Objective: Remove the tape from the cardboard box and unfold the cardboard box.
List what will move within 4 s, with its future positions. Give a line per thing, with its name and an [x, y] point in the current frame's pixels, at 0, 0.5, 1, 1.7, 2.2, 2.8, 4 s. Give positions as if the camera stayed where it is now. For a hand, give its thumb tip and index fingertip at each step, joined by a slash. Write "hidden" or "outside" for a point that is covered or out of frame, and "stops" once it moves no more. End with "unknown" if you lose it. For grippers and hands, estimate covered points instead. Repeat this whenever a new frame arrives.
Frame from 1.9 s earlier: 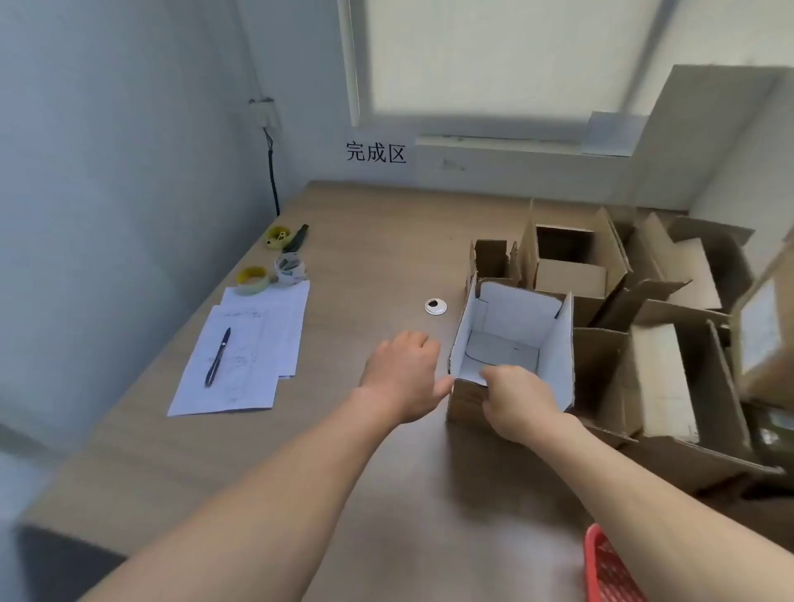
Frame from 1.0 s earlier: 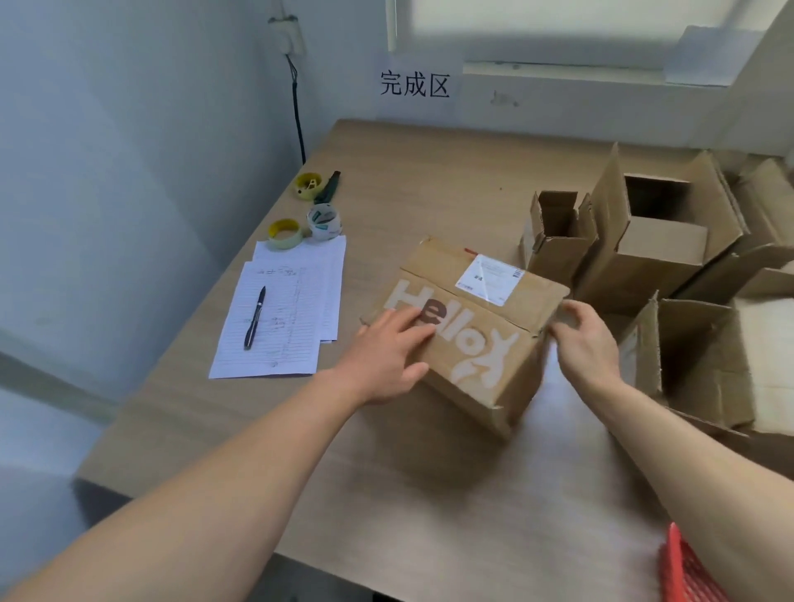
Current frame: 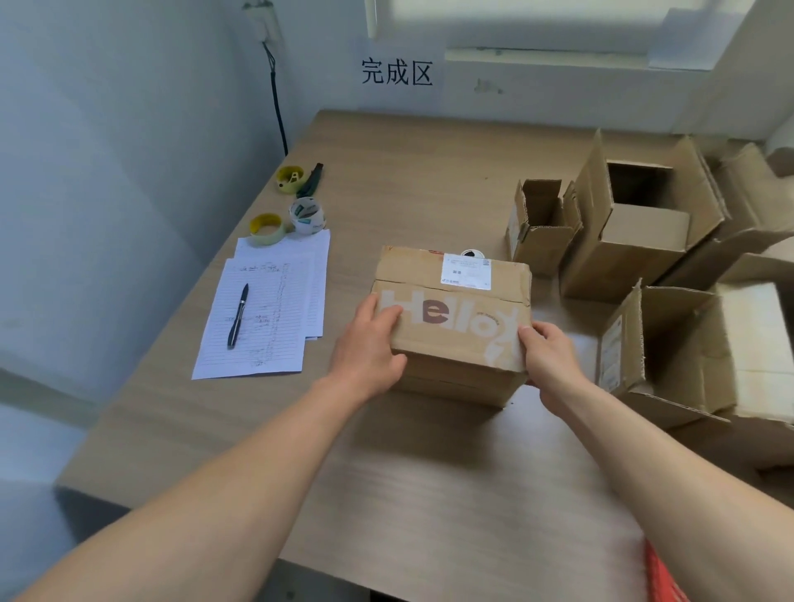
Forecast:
cardboard box with Hello print: [450, 323] [456, 305] [465, 304] [475, 305] [478, 312] [483, 312] [476, 318]
strip of clear packing tape: hidden hidden [521, 305] [542, 324] [550, 331] [518, 336] [451, 356]
left hand: [403, 355]/[399, 307] [462, 340]/[433, 273] [498, 332]/[488, 296] [531, 351]/[516, 326] [522, 344]/[522, 341] [472, 368]/[460, 333] [450, 365]/[450, 317]
right hand: [525, 323]/[518, 323] [530, 319]/[517, 329] [557, 272]/[529, 290] [563, 308]/[554, 295] [547, 341]/[540, 330] [535, 331]/[531, 331] [439, 351]/[445, 353]

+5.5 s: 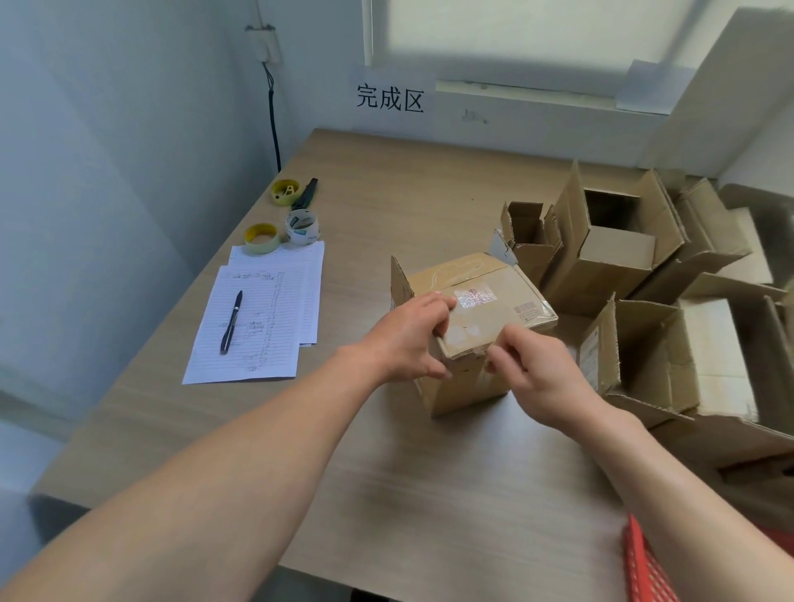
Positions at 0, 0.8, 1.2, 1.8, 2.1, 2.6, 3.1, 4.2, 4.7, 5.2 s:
cardboard box with Hello print: [469, 325] [478, 327] [476, 327] [479, 326] [473, 325] [470, 325] [467, 323] [453, 324] [456, 325] [462, 324]
strip of clear packing tape: [484, 351] [504, 346] [521, 351] [537, 385] [536, 382] [535, 384] [537, 382] [528, 383] [514, 379] [527, 374]
left hand: [444, 376]/[436, 334] [448, 368]/[439, 339] [443, 368]/[436, 340] [496, 367]/[482, 306] [497, 366]/[479, 309] [494, 363]/[474, 310] [497, 365]/[478, 312] [478, 370]/[461, 315] [482, 363]/[462, 312] [493, 357]/[472, 309]
right hand: [489, 350]/[500, 362] [502, 337]/[522, 349] [522, 349]/[530, 363] [535, 303]/[554, 315] [544, 304]/[542, 317] [527, 316]/[530, 310] [541, 313]/[550, 315] [526, 272]/[520, 307] [551, 322]/[546, 326] [545, 317]/[540, 321]

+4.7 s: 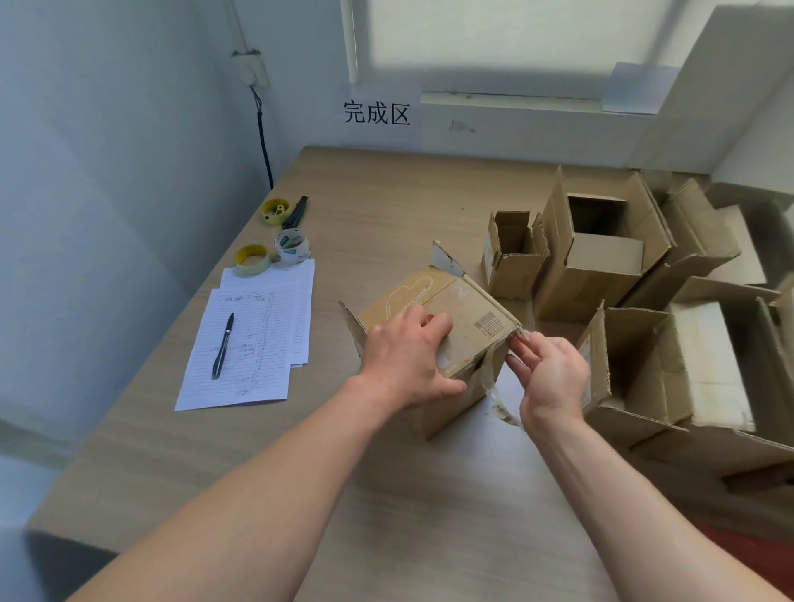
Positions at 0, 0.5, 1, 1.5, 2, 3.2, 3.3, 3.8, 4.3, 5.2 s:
cardboard box with Hello print: [438, 344] [444, 343] [441, 341] [441, 342] [442, 345] [441, 414] stops
strip of clear packing tape: [499, 397] [513, 392] [511, 390] [500, 385] [475, 389] [450, 378] [448, 374] [445, 384] [432, 394] [496, 374]
left hand: [465, 383]/[444, 330] [476, 376]/[454, 327] [477, 372]/[453, 328] [477, 373]/[453, 329] [468, 390]/[457, 331] [364, 379]/[352, 387] [366, 379]/[358, 351] [376, 388]/[387, 357] stops
right hand: [534, 337]/[528, 342] [528, 331]/[523, 337] [517, 360]/[525, 368] [501, 372]/[501, 347] [487, 394]/[479, 388] [433, 348]/[440, 336] [437, 342]/[438, 333] [469, 380]/[464, 348] [435, 367]/[463, 358] [524, 348]/[506, 370]

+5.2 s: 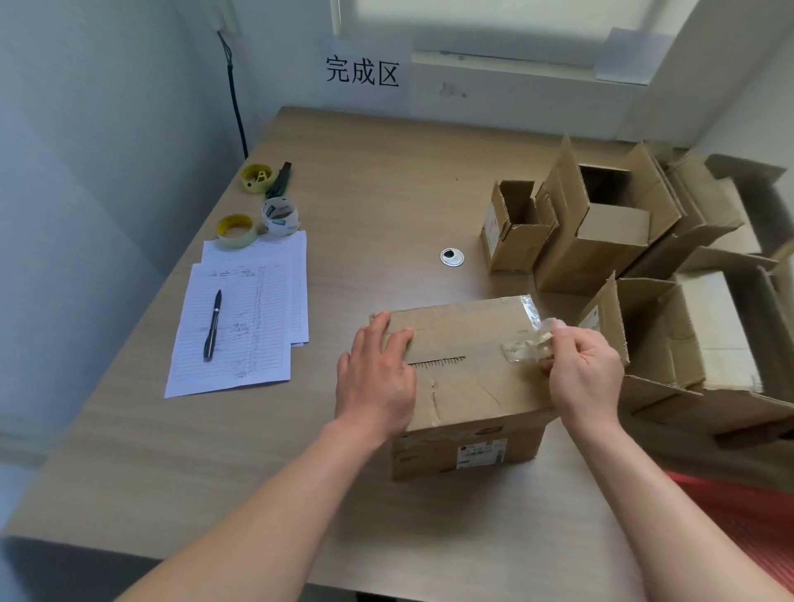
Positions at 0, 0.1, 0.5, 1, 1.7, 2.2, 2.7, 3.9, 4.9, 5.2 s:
strip of clear packing tape: [526, 346] [518, 350] [505, 351] [558, 341] [560, 342] [532, 335] [566, 326] [552, 362] stops
left hand: [399, 361]/[405, 329] [400, 360]/[406, 328] [397, 360]/[405, 329] [398, 363]/[404, 332] [395, 366]/[399, 332] [474, 364]/[448, 319] [472, 367]/[447, 322] [469, 372]/[448, 325] stops
right hand: [556, 319]/[536, 342] [542, 322]/[544, 318] [514, 318]/[522, 349] [588, 325]/[575, 326] [577, 334]/[562, 348] [523, 338]/[544, 353] [571, 330]/[560, 361] [562, 373]/[550, 398] [557, 428]/[559, 424] [564, 427]/[564, 410]

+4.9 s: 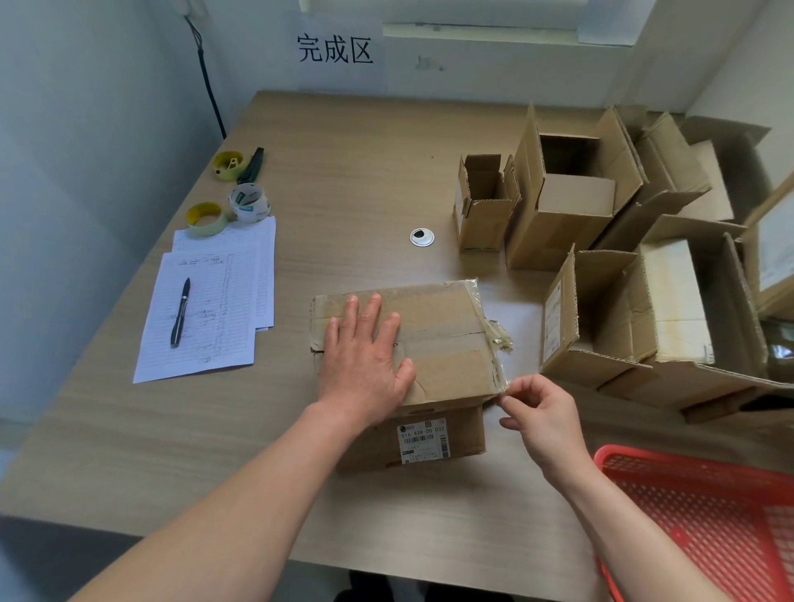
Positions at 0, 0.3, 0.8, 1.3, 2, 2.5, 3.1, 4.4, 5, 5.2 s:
cardboard box with Hello print: [411, 370] [410, 370] [409, 371] [407, 372] [372, 388] [368, 390] [366, 396] [371, 412] stops
strip of clear packing tape: [499, 339] [498, 339] [499, 340] [502, 342] [470, 355] [476, 318] [462, 353] [469, 371] [469, 376] [466, 377]
left hand: [410, 354]/[394, 309] [409, 354]/[394, 307] [407, 354]/[394, 306] [407, 359]/[393, 311] [402, 350]/[379, 325] [413, 356]/[394, 313] [410, 365]/[392, 320] [422, 371]/[401, 325] stops
right hand: [503, 404]/[502, 400] [509, 402]/[509, 385] [508, 398]/[500, 401] [509, 369]/[527, 347] [471, 336]/[463, 355] [485, 281]/[478, 293] [445, 321]/[474, 354] [464, 349]/[464, 351] [470, 364]/[475, 366] [463, 368]/[473, 361]

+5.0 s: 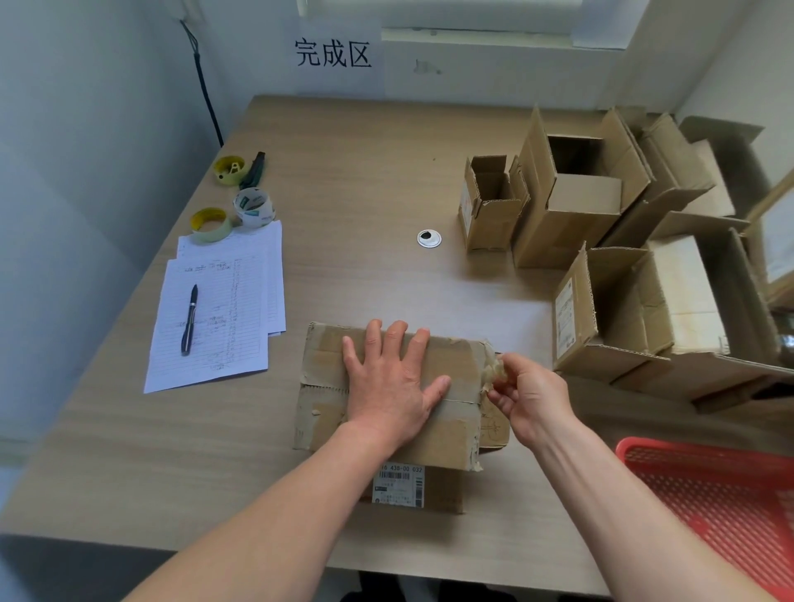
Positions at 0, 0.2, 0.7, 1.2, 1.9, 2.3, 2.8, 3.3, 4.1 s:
cardboard box with Hello print: [397, 412] [396, 412] [395, 405] [394, 401] [397, 396] [415, 425] [431, 461] [466, 480] [462, 488]
strip of clear packing tape: [494, 374] [490, 375] [488, 372] [489, 363] [490, 369] [510, 376] [532, 411] [612, 427] [589, 473]
red plastic basket: [726, 515] [726, 515] [726, 515] [726, 515] [726, 515] [726, 515] [726, 515] [726, 515] [668, 493]
left hand: [448, 370]/[423, 323] [447, 371]/[422, 324] [447, 363]/[422, 318] [446, 360]/[422, 315] [446, 355]/[424, 311] [485, 409]/[446, 330] [516, 460]/[470, 366] [547, 474]/[498, 383] [537, 479]/[493, 401]
right hand: [493, 362]/[499, 363] [486, 366]/[495, 359] [489, 311]/[490, 373] [493, 340]/[491, 337] [476, 372]/[474, 366] [517, 369]/[522, 370] [522, 412]/[534, 409] [619, 427]/[625, 425] [596, 466]/[600, 463]

